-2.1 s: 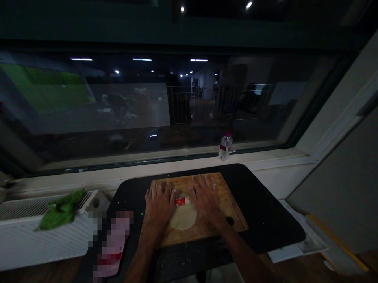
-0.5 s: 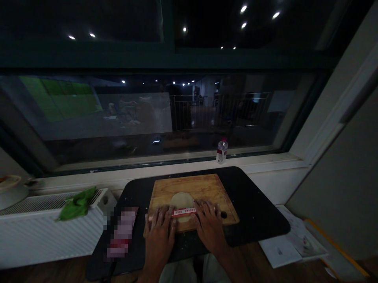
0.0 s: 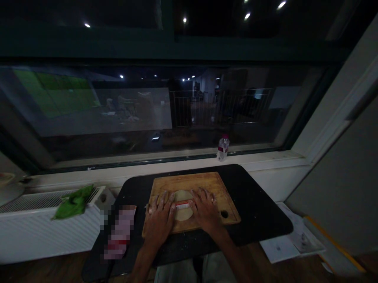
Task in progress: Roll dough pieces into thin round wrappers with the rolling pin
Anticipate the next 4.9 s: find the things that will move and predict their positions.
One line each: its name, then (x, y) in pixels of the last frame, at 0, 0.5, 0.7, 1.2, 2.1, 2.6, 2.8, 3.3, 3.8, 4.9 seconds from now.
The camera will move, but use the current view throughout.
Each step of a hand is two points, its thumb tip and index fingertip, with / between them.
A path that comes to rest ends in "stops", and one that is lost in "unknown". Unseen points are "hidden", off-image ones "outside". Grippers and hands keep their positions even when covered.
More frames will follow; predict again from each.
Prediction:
rolling pin with red and white label: (182, 205) (181, 197) (181, 194) (181, 188) (182, 198) stops
left hand: (172, 206)/(173, 194) (172, 194)/(174, 187) (172, 185)/(173, 181) (172, 175)/(170, 174) (171, 201)/(177, 194) (178, 189)/(180, 191) (179, 190)/(181, 191) (181, 188)/(184, 189) stops
right hand: (191, 201)/(191, 190) (190, 188)/(191, 182) (189, 182)/(190, 177) (187, 171)/(190, 170) (190, 194)/(189, 189) (185, 200)/(183, 190) (184, 200)/(183, 190) (185, 199)/(184, 191) (184, 200)/(183, 188) (184, 200)/(184, 184)

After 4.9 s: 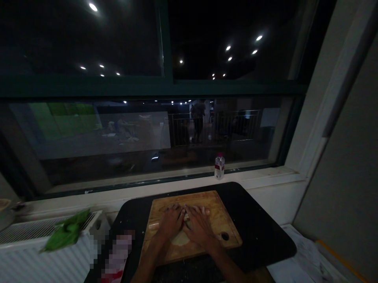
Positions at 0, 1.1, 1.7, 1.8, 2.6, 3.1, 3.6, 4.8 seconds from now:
right hand: (183, 222)/(183, 205) (184, 222)/(183, 205) (183, 222)/(183, 207) (183, 222)/(182, 207) (183, 222)/(182, 209) (183, 222)/(183, 212) stops

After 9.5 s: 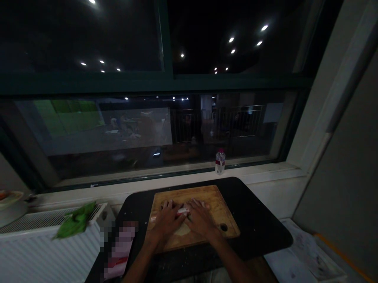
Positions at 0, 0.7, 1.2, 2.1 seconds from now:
left hand: (184, 212)/(182, 205) (188, 223)/(179, 205) (191, 227)/(184, 205) (183, 237)/(188, 206)
right hand: (185, 216)/(184, 205) (197, 218)/(189, 208) (197, 216)/(189, 207) (200, 217)/(191, 208)

